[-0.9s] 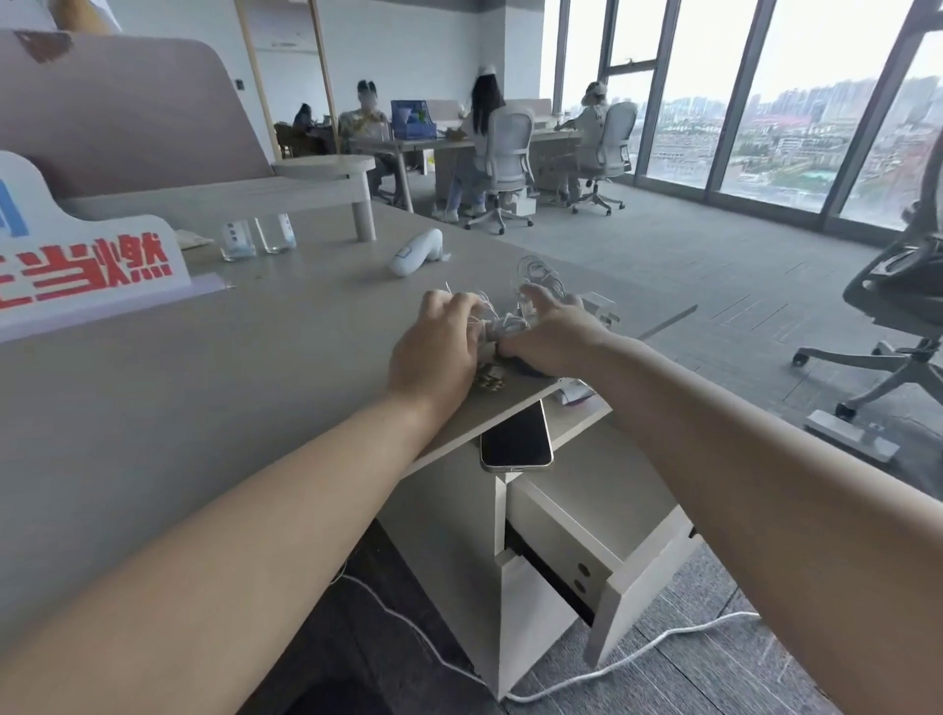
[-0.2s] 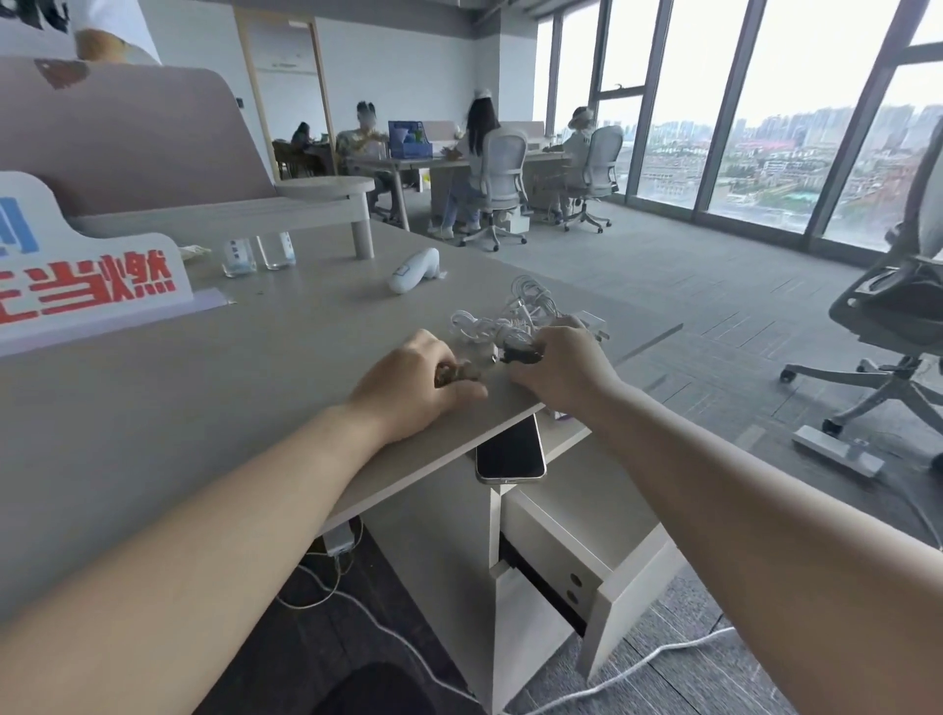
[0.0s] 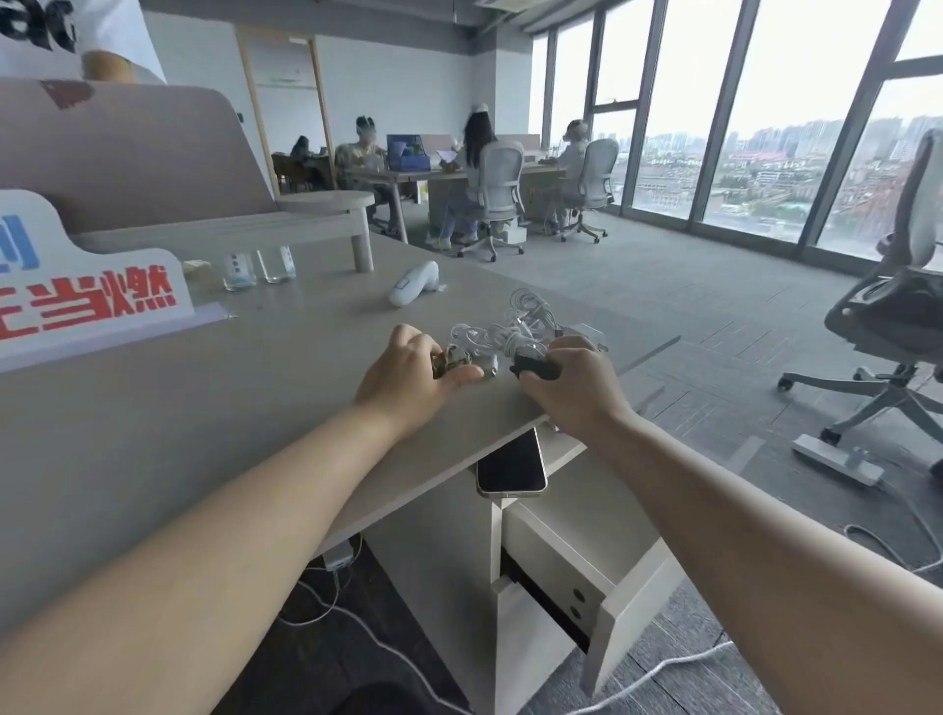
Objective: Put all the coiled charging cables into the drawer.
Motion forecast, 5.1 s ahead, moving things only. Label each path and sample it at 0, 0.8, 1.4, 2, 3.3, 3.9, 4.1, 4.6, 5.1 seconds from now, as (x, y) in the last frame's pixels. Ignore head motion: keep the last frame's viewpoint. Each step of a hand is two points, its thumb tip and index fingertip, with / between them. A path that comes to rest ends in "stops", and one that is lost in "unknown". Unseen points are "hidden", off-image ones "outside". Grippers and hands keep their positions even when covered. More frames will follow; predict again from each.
coiled gold braided cable: (448, 360) (489, 353) (531, 371) (546, 365) (625, 544) stops
bunch of white and black coiled cables: (536, 358) (636, 391) (588, 503) (618, 567) stops
white charger with coiled cable: (539, 317) (539, 317) (539, 317) (539, 317) (539, 317) (598, 325) (617, 330) (695, 485) (670, 557)
light wood drawer: (601, 548) (601, 548) (601, 548) (601, 548) (601, 548) (601, 548) (601, 548) (601, 548) (710, 507)
left hand: (477, 370)/(438, 357) (478, 348)/(479, 353) (522, 363)/(525, 365) (544, 375)/(538, 362) (586, 314)/(536, 305) (567, 338)/(567, 327) (592, 340)/(591, 332) (672, 495)/(673, 491) (690, 374)/(704, 380)
right hand: (528, 372)/(536, 387) (629, 419)/(629, 441) (588, 516)/(610, 519) (638, 548)/(646, 562) (709, 511)/(688, 500) (690, 504)/(673, 501) (695, 503)/(677, 500) (739, 486)/(759, 472) (721, 513)/(730, 515)

